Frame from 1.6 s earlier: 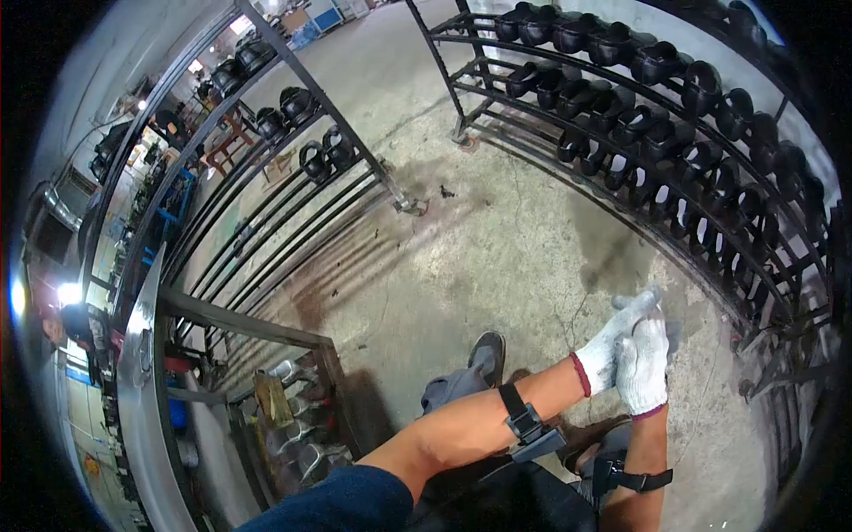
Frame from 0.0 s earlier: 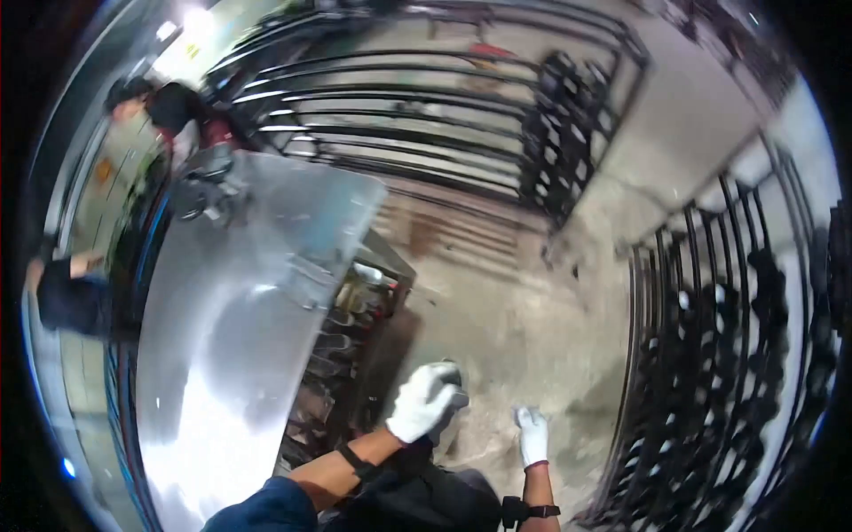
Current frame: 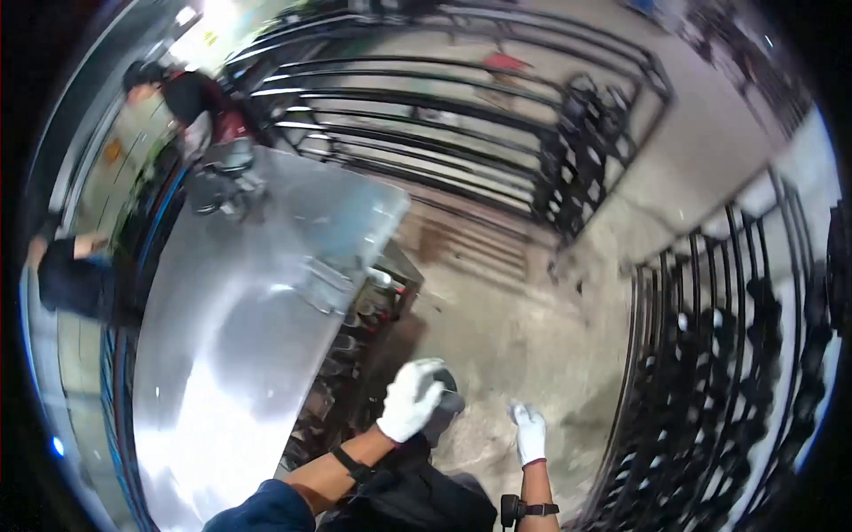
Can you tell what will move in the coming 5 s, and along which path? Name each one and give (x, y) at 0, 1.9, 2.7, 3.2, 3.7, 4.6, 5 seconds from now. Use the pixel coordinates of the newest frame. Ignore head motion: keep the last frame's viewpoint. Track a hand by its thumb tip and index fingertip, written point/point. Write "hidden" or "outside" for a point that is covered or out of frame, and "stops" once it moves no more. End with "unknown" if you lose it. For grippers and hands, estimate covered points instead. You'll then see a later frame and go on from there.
black leather shoe: hidden (326, 279) (291, 262) (280, 209) stops
black leather shoe: hidden (200, 194) (200, 194) (200, 194) (200, 194) (260, 259) (191, 223)
silver metal shoe last: hidden hidden (291, 255) (327, 283) (233, 300) hidden hidden
left hand: (440, 387)/(439, 366) (292, 264)/(298, 258) (272, 252)/(262, 247) (278, 268)/(289, 261) (205, 317)/(217, 303) (308, 267)/(310, 276) (264, 270)/(259, 268)
right hand: (520, 404)/(514, 401) (320, 287)/(334, 281) (321, 297)/(295, 255) (335, 244)/(343, 221) (247, 234)/(260, 222) (269, 281)/(285, 230) (279, 306)/(260, 277)

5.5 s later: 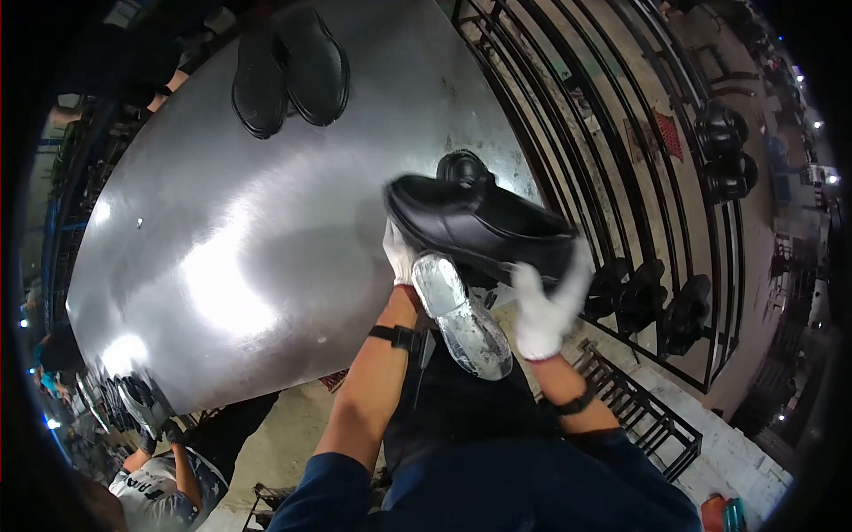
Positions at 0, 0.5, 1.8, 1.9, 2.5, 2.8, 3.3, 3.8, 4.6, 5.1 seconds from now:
black leather shoe: (466, 176) (497, 154) (609, 305) (586, 295) hidden hidden hidden hidden hidden hidden
black leather shoe: (482, 229) (458, 186) (596, 291) (576, 283) hidden hidden hidden hidden hidden hidden
black leather shoe: (314, 66) (314, 66) (314, 66) (314, 66) (314, 66) (345, 60) (445, 255) (420, 271) (488, 216) (488, 216)
silver metal shoe last: (462, 317) (480, 314) hidden hidden (143, 302) (143, 302) (143, 302) hidden hidden hidden
silver metal shoe last: hidden hidden hidden hidden hidden hidden hidden hidden (464, 285) (224, 260)
left hand: (397, 214)/(403, 201) (475, 301)/(471, 280) (464, 268)/(462, 246) (520, 245)/(515, 223) (461, 275)/(457, 260) (473, 271)/(462, 250) (402, 198)/(402, 194) (374, 199)/(361, 191) (412, 217)/(425, 217) (215, 271)/(232, 249)
right hand: (521, 270)/(576, 236) (479, 199)/(492, 178) (575, 307)/(579, 310) (575, 299)/(581, 301) (519, 159)/(506, 151) (350, 78)/(364, 95) (465, 293)/(462, 268) (392, 273)/(400, 229) (506, 321)/(512, 292) (420, 260)/(421, 238)

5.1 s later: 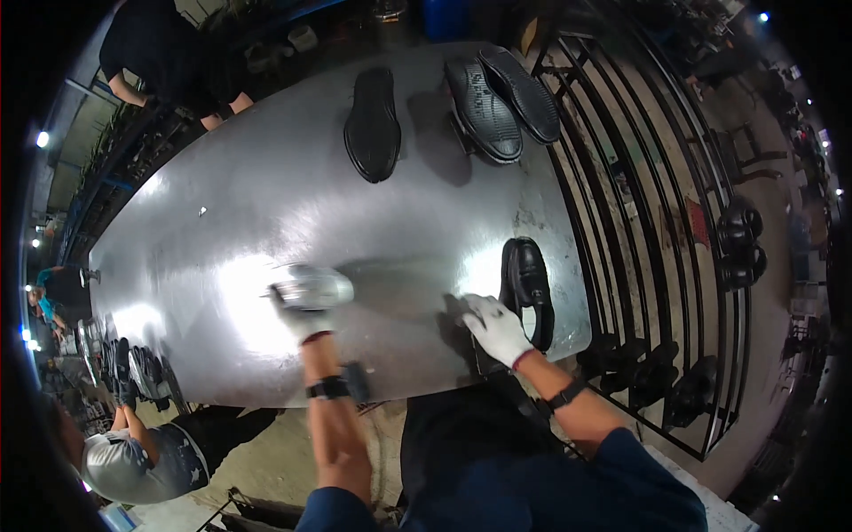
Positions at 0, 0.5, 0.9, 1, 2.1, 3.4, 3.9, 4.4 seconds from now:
black leather shoe: (527, 290) (527, 290) (527, 290) (527, 290) (527, 290) (554, 255) (750, 427) (759, 401)
black leather shoe: (373, 125) (386, 119) (503, 281) (481, 317) (541, 423) (513, 280) (741, 406) (742, 405)
silver metal shoe last: (309, 287) (176, 297) (176, 297) (176, 297) (176, 297) hidden hidden hidden
silver metal shoe last: hidden hidden hidden hidden (550, 374) (166, 283) stops
left hand: (269, 288)/(287, 272) (383, 130)/(387, 129) (424, 261)/(432, 254) (435, 257)/(437, 253) (495, 366)/(492, 342) (268, 310)/(280, 289) (405, 306)/(408, 309) (443, 291)/(439, 270)
right hand: (468, 317)/(469, 298) (494, 304)/(516, 281) (507, 306)/(505, 277) (496, 348)/(500, 309) (515, 439)/(541, 427) (544, 291)/(547, 288) (735, 419)/(736, 422) (632, 282)/(638, 271)

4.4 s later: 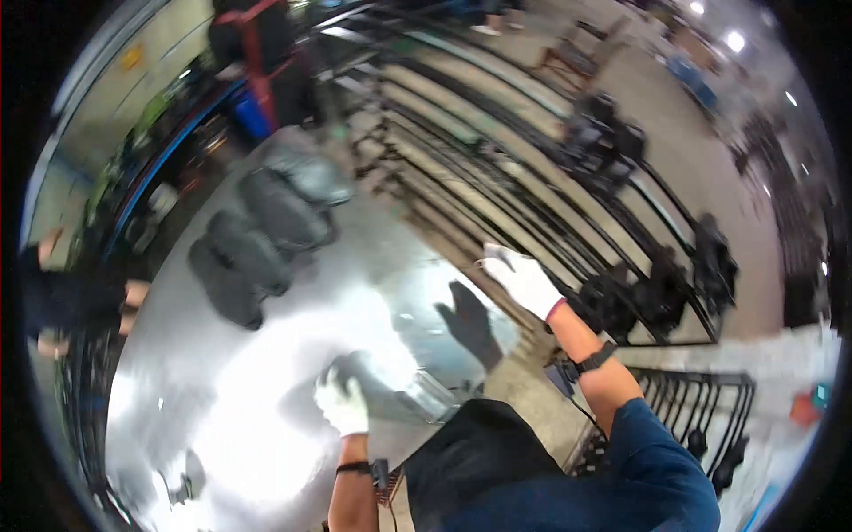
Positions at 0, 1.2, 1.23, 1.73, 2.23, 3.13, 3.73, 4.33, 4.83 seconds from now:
black leather shoe: (309, 173) (399, 390) (397, 385) (404, 396) (408, 405) (382, 328) stops
black leather shoe: (286, 209) (286, 209) (286, 209) (286, 209) (286, 209) (286, 209) (279, 206) (404, 393) (429, 442)
silver metal shoe last: hidden hidden hidden hidden hidden (406, 413) (170, 494) stops
left hand: (349, 382)/(333, 368) (353, 342)/(353, 339) (351, 341)/(349, 338) (349, 348)/(344, 348) (352, 357)/(350, 347) (380, 389)/(380, 374) (242, 451)/(236, 441) (349, 349)/(355, 348) (368, 396)/(359, 383)
right hand: (490, 264)/(493, 247) (433, 429)/(438, 402) (428, 421)/(437, 392) (433, 410)/(436, 381) (379, 421)/(359, 382) (463, 401)/(455, 381) (279, 216)/(284, 224) (437, 418)/(438, 389) (436, 460)/(422, 432)

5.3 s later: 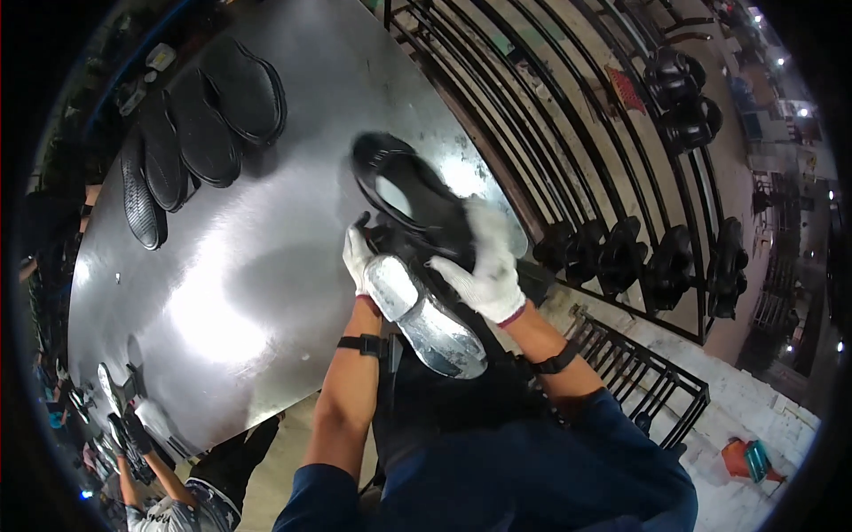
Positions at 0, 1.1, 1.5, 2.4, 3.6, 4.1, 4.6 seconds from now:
black leather shoe: (530, 279) (409, 106) (511, 225) hidden hidden hidden hidden
black leather shoe: (415, 197) (362, 152) (484, 248) hidden hidden hidden hidden
black leather shoe: (244, 90) (244, 90) (244, 90) hidden (421, 282) (448, 335) (420, 171)
silver metal shoe last: (425, 318) (154, 358) (122, 375) stops
silver metal shoe last: hidden hidden hidden hidden hidden (370, 346) (407, 328)
left hand: (348, 234)/(350, 223) (189, 336)/(197, 306) (334, 270)/(329, 260) (330, 301)/(322, 288) (369, 233)/(366, 234) (387, 282)/(377, 262) (342, 234)/(348, 220)
right hand: (444, 278)/(485, 220) (398, 170)/(418, 141) (512, 269)/(516, 262) (499, 220)/(502, 220) (428, 329)/(427, 285) (434, 364)/(433, 344) (486, 270)/(502, 237)

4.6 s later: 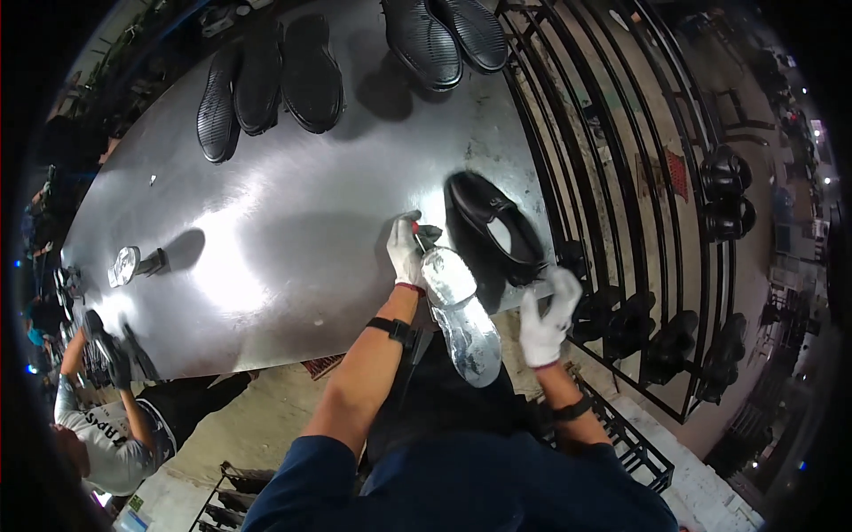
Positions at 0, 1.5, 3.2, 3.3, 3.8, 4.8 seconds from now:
black leather shoe: (495, 226) (495, 226) (495, 226) (495, 226) (465, 160) (582, 239)
black leather shoe: (311, 73) (305, 81) (447, 206) (446, 198) (437, 198) (563, 237)
silver metal shoe last: (461, 317) (107, 263) (107, 263) (107, 263) (107, 263) hidden
silver metal shoe last: hidden hidden (459, 309) (461, 314) (329, 259) hidden
left hand: (407, 219)/(415, 209) (210, 256)/(204, 248) (420, 221)/(423, 223) (413, 257)/(410, 244) (290, 258)/(306, 239) (459, 251)/(440, 238)
right hand: (529, 296)/(554, 271) (310, 89)/(325, 92) (498, 280)/(528, 239) (496, 265)/(511, 232) (469, 208)/(475, 186) (567, 247)/(571, 249)

